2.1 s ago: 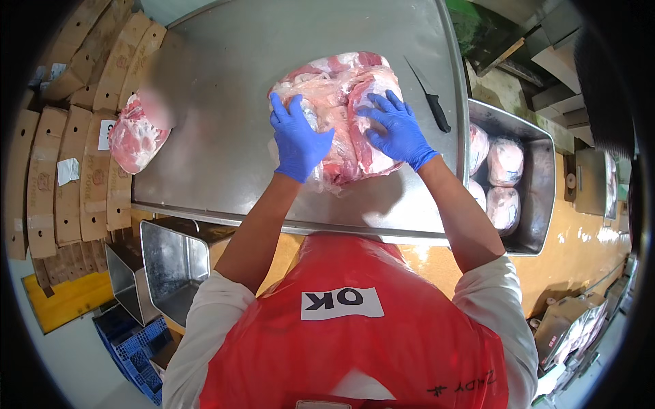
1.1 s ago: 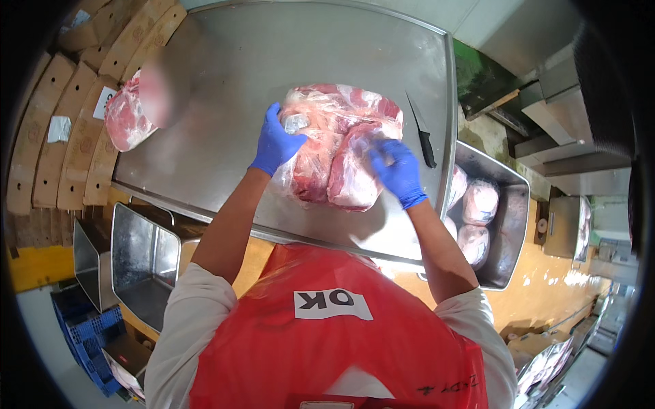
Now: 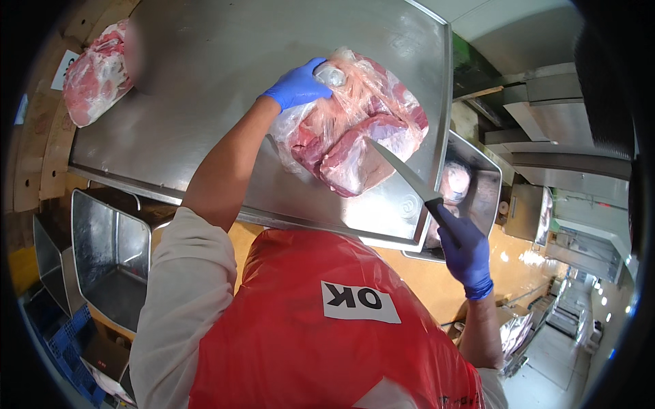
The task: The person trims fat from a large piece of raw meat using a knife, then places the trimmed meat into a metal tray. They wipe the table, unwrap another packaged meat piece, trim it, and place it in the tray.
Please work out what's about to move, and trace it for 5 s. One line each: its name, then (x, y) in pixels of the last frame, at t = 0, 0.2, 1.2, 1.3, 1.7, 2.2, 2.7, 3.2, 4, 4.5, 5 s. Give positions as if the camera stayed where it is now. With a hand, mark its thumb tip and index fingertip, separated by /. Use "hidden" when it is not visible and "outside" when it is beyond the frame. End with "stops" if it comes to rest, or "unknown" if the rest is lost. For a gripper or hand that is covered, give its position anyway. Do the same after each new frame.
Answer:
large raw pork leg cut: (352, 122) (352, 124) (356, 112) (354, 112) (356, 120) (354, 121) (352, 114) (354, 113) (359, 107) (345, 95) (342, 103)
black-handled knife: (420, 188) (422, 177) (405, 177) (402, 177) (419, 189) (406, 183) (407, 190) (427, 194) (425, 175) (403, 160) (415, 193)
left hand: (330, 93)/(327, 64) (333, 94)/(330, 65) (327, 95)/(320, 66) (326, 94)/(320, 65) (331, 97)/(327, 69) (331, 99)/(323, 72) (322, 97)/(317, 71) (318, 93)/(316, 70) (328, 100)/(318, 77) (301, 89)/(294, 68) (288, 89)/(288, 70)
right hand: (444, 230)/(444, 206) (453, 217)/(448, 195) (408, 206)/(413, 186) (404, 210)/(410, 191) (445, 228)/(441, 205) (430, 218)/(421, 193) (413, 217)/(412, 198) (450, 230)/(447, 209) (452, 208)/(437, 186) (420, 185)/(409, 169) (429, 228)/(428, 207)

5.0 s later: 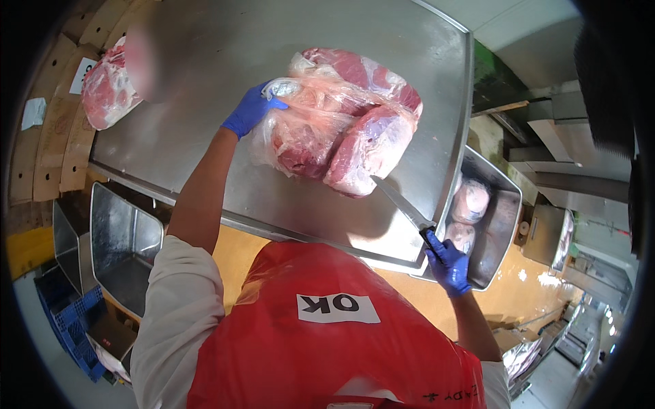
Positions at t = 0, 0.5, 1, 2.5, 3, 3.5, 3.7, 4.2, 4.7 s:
large raw pork leg cut: (343, 120) (351, 147) (356, 143) (357, 130) (363, 133) (356, 140) (363, 150) (359, 149) (354, 138)
black-handled knife: (414, 218) (408, 216) (410, 208) (392, 204) (385, 212) (443, 227) (452, 214) (432, 208) (392, 194)
left hand: (287, 105)/(289, 85) (310, 115)/(318, 98) (319, 120)/(326, 102) (292, 114)/(278, 77) (359, 111)/(358, 84) (353, 104)/(340, 63) (361, 115)/(346, 76) (353, 107)/(329, 82) (341, 94)/(323, 80)
right hand: (427, 254)/(428, 233) (435, 256)/(428, 231) (428, 244)/(419, 217) (398, 233)/(401, 215) (386, 242)/(391, 224) (446, 271)/(451, 244) (464, 250)/(465, 231) (437, 241)/(438, 217) (379, 220)/(393, 205)

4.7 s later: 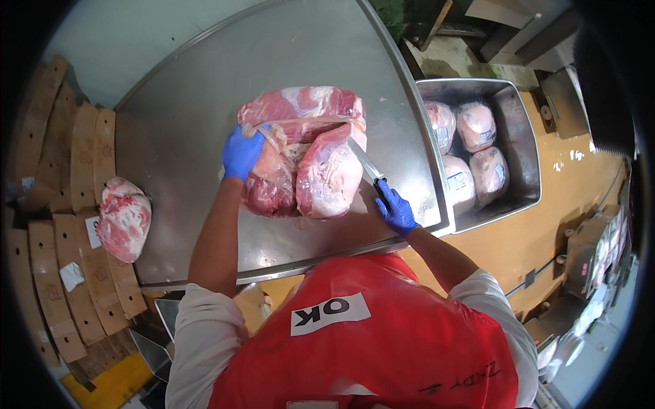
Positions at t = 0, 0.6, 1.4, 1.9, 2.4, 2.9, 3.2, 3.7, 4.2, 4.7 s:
large raw pork leg cut: (303, 151) (305, 155) (311, 161) (298, 165) (287, 169) (288, 173) (293, 174) (295, 167) (296, 171) (298, 176)
black-handled knife: (372, 172) (404, 177) (401, 182) (395, 183) (391, 192) (367, 126) (352, 105) (362, 124) (387, 135) (378, 122)
left hand: (263, 129)/(247, 128) (295, 133)/(270, 95) (336, 115)/(342, 109) (325, 99)/(322, 98) (271, 112)/(250, 99) (257, 153)/(225, 135) (253, 156)/(227, 143) (258, 153)/(235, 137) (265, 145)/(245, 126) (273, 149)/(259, 126)
right hand: (378, 202)/(379, 180) (426, 210)/(422, 185) (413, 219)/(412, 192) (411, 218)/(404, 193) (407, 225)/(402, 199) (400, 145)/(386, 127) (383, 107)/(369, 100) (396, 140)/(379, 123) (420, 159)/(410, 141) (414, 120)/(398, 114)

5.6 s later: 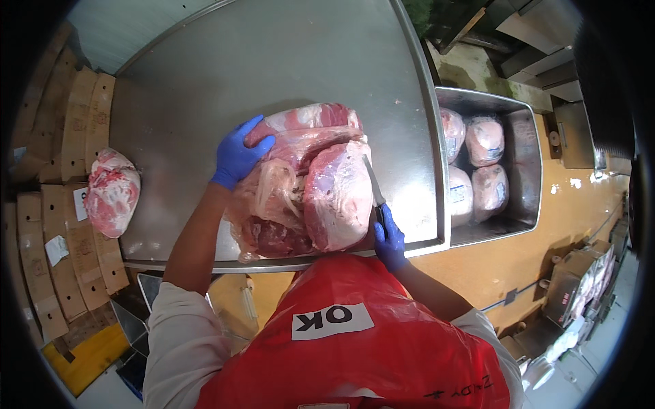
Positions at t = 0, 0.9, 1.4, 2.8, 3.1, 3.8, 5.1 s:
large raw pork leg cut: (304, 180) (300, 168) (291, 169) (305, 186) (299, 175) (287, 164) (277, 180)
black-handled knife: (377, 194) (367, 190) (371, 189) (386, 159) (400, 167) (376, 173) (386, 187)
left hand: (272, 138)/(260, 117) (313, 117)/(308, 129) (284, 111)/(276, 114) (298, 147)/(262, 126) (289, 138)/(251, 119) (306, 125)/(282, 95) (309, 112)/(304, 121)
right hand: (377, 224)/(385, 203) (367, 216)/(379, 194) (372, 216)/(380, 195) (427, 176)/(428, 160) (427, 200)/(413, 174) (379, 201)/(386, 179) (398, 223)/(402, 197)

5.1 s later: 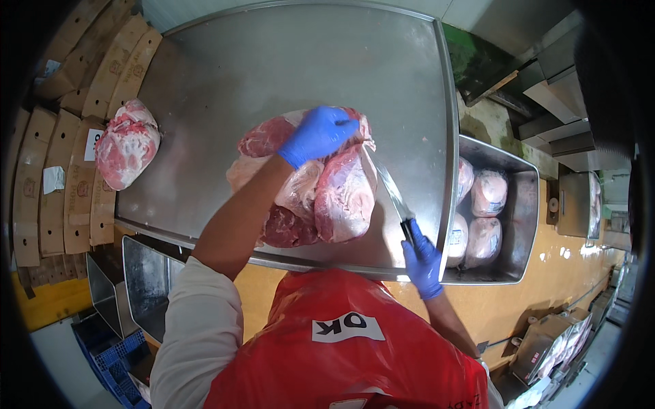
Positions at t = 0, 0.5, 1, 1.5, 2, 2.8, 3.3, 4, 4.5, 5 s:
large raw pork leg cut: (308, 177) (314, 185) (311, 185) (310, 172) (305, 161) (314, 158) (313, 155) (311, 154) (304, 158) (307, 179)
black-handled knife: (401, 209) (420, 205) (422, 230) (403, 187) (402, 172) (387, 197) (377, 197) (373, 195) (401, 204) (413, 167)
left hand: (355, 124)/(346, 132) (306, 121)/(288, 116) (308, 175)/(291, 154) (294, 153)/(265, 126) (294, 150)/(272, 120) (282, 146)/(266, 115) (331, 147)/(326, 125) (328, 138)/(331, 143) (326, 137)/(333, 137) (345, 146)/(348, 145)
right hand: (404, 244)/(413, 220) (447, 240)/(441, 215) (448, 263)/(445, 239) (435, 214)/(427, 194) (427, 200)/(418, 177) (386, 219)/(393, 200) (379, 220)/(386, 199) (378, 221)/(386, 200) (404, 233)/(413, 212) (443, 190)/(439, 167)

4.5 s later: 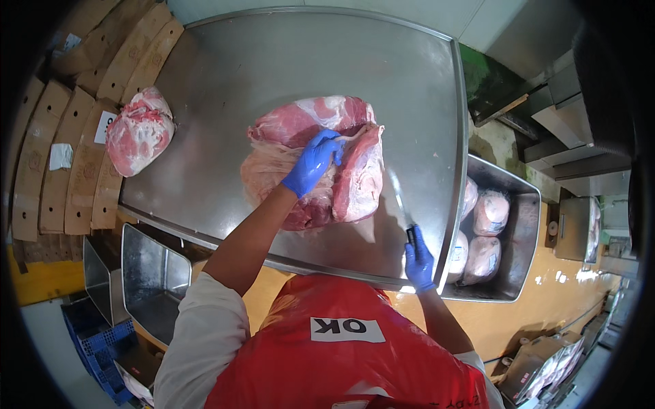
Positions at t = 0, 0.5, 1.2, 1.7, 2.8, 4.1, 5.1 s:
large raw pork leg cut: (315, 162) (317, 183) (313, 195) (315, 198) (317, 193) (323, 200) (315, 191)
black-handled knife: (405, 214) (420, 176) (411, 223) (414, 227) (400, 241) (428, 228) (396, 232)
left hand: (338, 143)/(345, 144) (356, 153)/(359, 153) (345, 175)/(355, 173) (328, 162)/(327, 158) (311, 145)/(291, 121) (321, 152)/(307, 128) (286, 140)/(278, 121)
right hand: (406, 242)/(416, 223) (448, 198)/(445, 177) (434, 257)/(435, 231) (439, 255)/(438, 234) (411, 271)/(412, 246) (458, 247)/(452, 236) (401, 258)/(405, 238)

